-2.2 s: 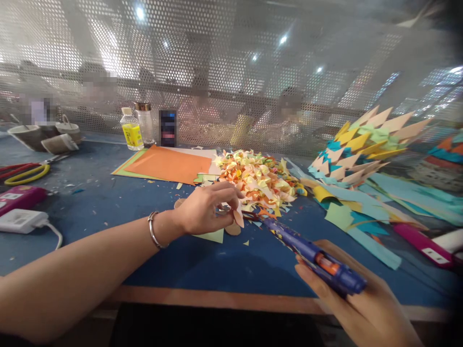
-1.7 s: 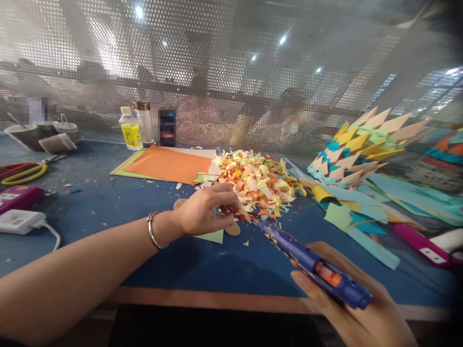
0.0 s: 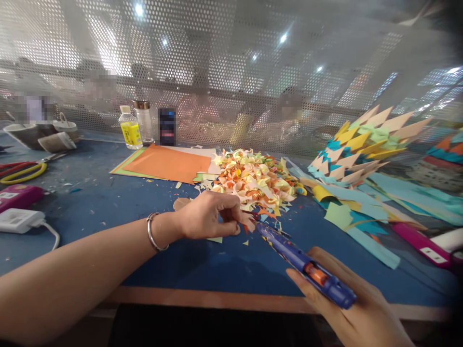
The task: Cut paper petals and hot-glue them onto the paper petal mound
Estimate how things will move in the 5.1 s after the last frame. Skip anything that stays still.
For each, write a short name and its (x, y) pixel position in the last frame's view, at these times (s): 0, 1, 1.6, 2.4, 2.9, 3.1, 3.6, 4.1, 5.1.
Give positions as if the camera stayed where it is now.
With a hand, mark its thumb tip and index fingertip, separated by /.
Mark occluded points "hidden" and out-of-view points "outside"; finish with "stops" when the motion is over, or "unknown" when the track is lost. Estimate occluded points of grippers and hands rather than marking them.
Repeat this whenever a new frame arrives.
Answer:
blue hot glue gun: (304, 262) (318, 266) (317, 263) (314, 263) (311, 264) (308, 263) (304, 264) (300, 263) (306, 263)
left hand: (240, 229)/(239, 227) (238, 222)/(236, 218) (242, 221)/(242, 219) (244, 219)/(244, 218) (247, 215)/(247, 223) (247, 219)/(246, 223) (247, 222)/(246, 228) (247, 224)/(247, 228) (243, 216)/(239, 221)
right hand: (298, 278)/(301, 285) (302, 276)/(312, 289) (299, 275)/(296, 266) (303, 281)/(297, 267) (304, 282)/(297, 269) (305, 285)/(299, 273) (298, 280)/(304, 288) (296, 279)/(305, 290) (303, 280)/(303, 283)

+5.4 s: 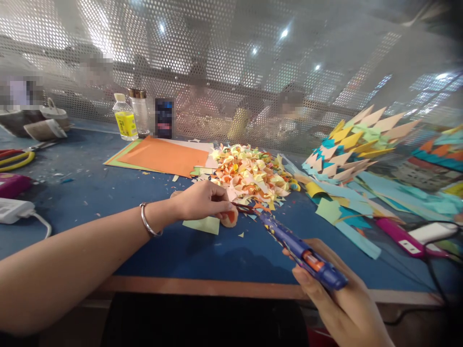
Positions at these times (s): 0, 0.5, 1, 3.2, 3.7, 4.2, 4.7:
blue hot glue gun: (300, 248) (301, 228) (261, 183) (246, 191) (244, 192) (240, 187) (241, 184)
peach and orange paper petal: (230, 216) (214, 213) hidden hidden hidden hidden hidden
long clear glue stick: hidden hidden hidden hidden (314, 173) (344, 220) (351, 218)
left hand: (235, 209)/(228, 215) (218, 195)/(213, 197) (266, 203)/(264, 198) (268, 210)/(248, 206) (260, 203)/(243, 204) (256, 196)/(246, 199) (259, 199)/(246, 199)
right hand: (294, 265)/(291, 260) (296, 244)/(295, 252) (252, 198)/(248, 191) unknown

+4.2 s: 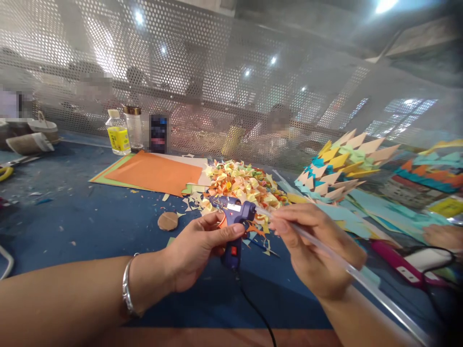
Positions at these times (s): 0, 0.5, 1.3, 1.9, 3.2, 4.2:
blue hot glue gun: (233, 214) (233, 212) (238, 215) (239, 214) (234, 220) (210, 213)
long clear glue stick: (344, 265) (351, 262) (347, 291) (349, 292) (328, 272) (293, 206)
left hand: (249, 228)/(239, 227) (252, 232)/(239, 229) (257, 244)/(237, 237) (253, 243)/(233, 239) (255, 238)/(241, 235) (228, 218)/(221, 228)
right hand: (278, 219)/(276, 217) (274, 219)/(275, 222) (286, 235)/(268, 257) (284, 231)/(278, 265) (272, 226)/(279, 259) (235, 189)/(253, 225)

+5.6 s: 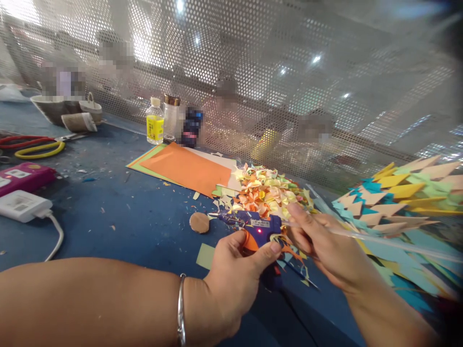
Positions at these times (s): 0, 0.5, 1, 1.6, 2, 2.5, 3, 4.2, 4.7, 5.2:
blue hot glue gun: (258, 227) (260, 227) (269, 226) (274, 221) (279, 230) (292, 220) (329, 229) (329, 228) (315, 229) (310, 227)
peach and orange paper petal: hidden hidden hidden hidden hidden hidden (240, 249) (234, 215) (238, 211) (232, 192)
long clear glue stick: (373, 239) (375, 239) (383, 255) (380, 265) (393, 291) (398, 289) (444, 280) (450, 272) (439, 271) (438, 269)
left hand: (292, 241)/(273, 248) (295, 242)/(276, 253) (307, 246)/(283, 249) (307, 241)/(287, 241) (311, 257)/(273, 230) (279, 259)/(265, 225) (235, 231)/(238, 226) (226, 213)/(226, 210) (227, 208)/(228, 207) (222, 192)/(220, 191)
right hand: (291, 205)/(309, 252) (292, 206)/(313, 254) (317, 213)/(312, 260) (285, 241)/(269, 227) (274, 241)/(257, 228) (289, 227)/(278, 227) (325, 231)/(307, 236) (320, 236)/(311, 258) (306, 241)/(304, 268) (303, 234)/(298, 256)

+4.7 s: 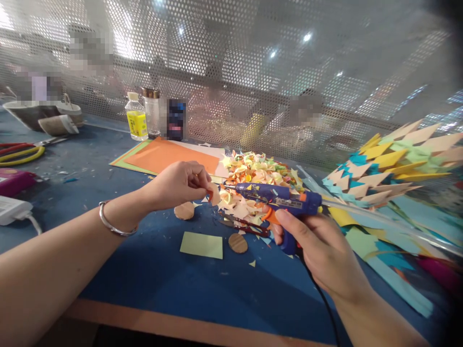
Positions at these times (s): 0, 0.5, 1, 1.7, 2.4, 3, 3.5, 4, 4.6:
blue hot glue gun: (281, 200) (276, 200) (250, 216) (255, 244) stops
peach and orange paper petal: (213, 194) (207, 177) (220, 179) (232, 194) (246, 212) (249, 219) (248, 213) stops
long clear glue stick: (391, 224) (390, 222) (324, 211) (330, 239) stops
left hand: (205, 193)/(205, 192) (199, 178)/(197, 177) (214, 184)/(208, 182) unknown
right hand: (278, 214)/(278, 240) (275, 209)/(274, 230) (247, 213)/(245, 227) (253, 213)/(258, 227) (253, 222)/(248, 223) (252, 223)/(248, 226) (255, 221)/(254, 230) (255, 227)/(250, 228) (254, 222)/(256, 235)

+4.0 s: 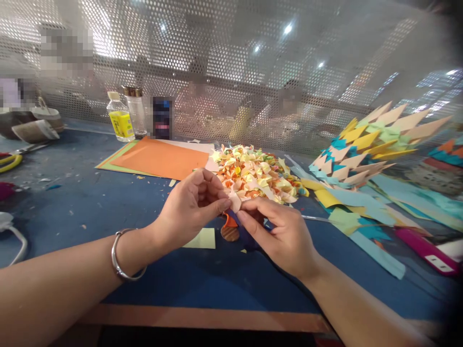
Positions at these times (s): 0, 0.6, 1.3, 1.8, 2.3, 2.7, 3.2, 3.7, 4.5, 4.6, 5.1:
blue hot glue gun: (242, 231) (242, 231) (242, 231) (242, 231) (242, 231) (242, 231) (235, 215) (264, 210) (314, 227) stops
peach and orange paper petal: (234, 201) (236, 203) (284, 189) (301, 210) (227, 260) (221, 261) stops
long clear glue stick: (312, 218) (312, 218) (312, 218) (312, 218) (312, 218) (312, 218) (296, 218) (355, 217) outside outside (387, 274)
small green paper rectangle: (201, 239) (201, 239) (201, 239) (201, 239) (195, 239) (195, 239) (211, 171) (201, 156) (209, 177) (210, 179) (208, 192)
left hand: (236, 203)/(220, 191) (234, 204)/(221, 193) (213, 185)/(207, 195) (205, 193)/(207, 193) (195, 233)/(193, 222) (187, 235)/(186, 235) (196, 181)/(199, 159) (188, 170)/(163, 155) (207, 175)/(206, 171) (207, 173)/(206, 172) (216, 187)/(212, 181)
right hand: (241, 214)/(238, 216) (240, 210)/(244, 222) (285, 197)/(288, 202) (305, 214)/(313, 228) (225, 257)/(244, 273) (248, 232)/(258, 242) (241, 232)/(247, 220) (273, 236)/(284, 226) (320, 238)/(333, 245) (316, 234)/(326, 240) (246, 223)/(244, 221)

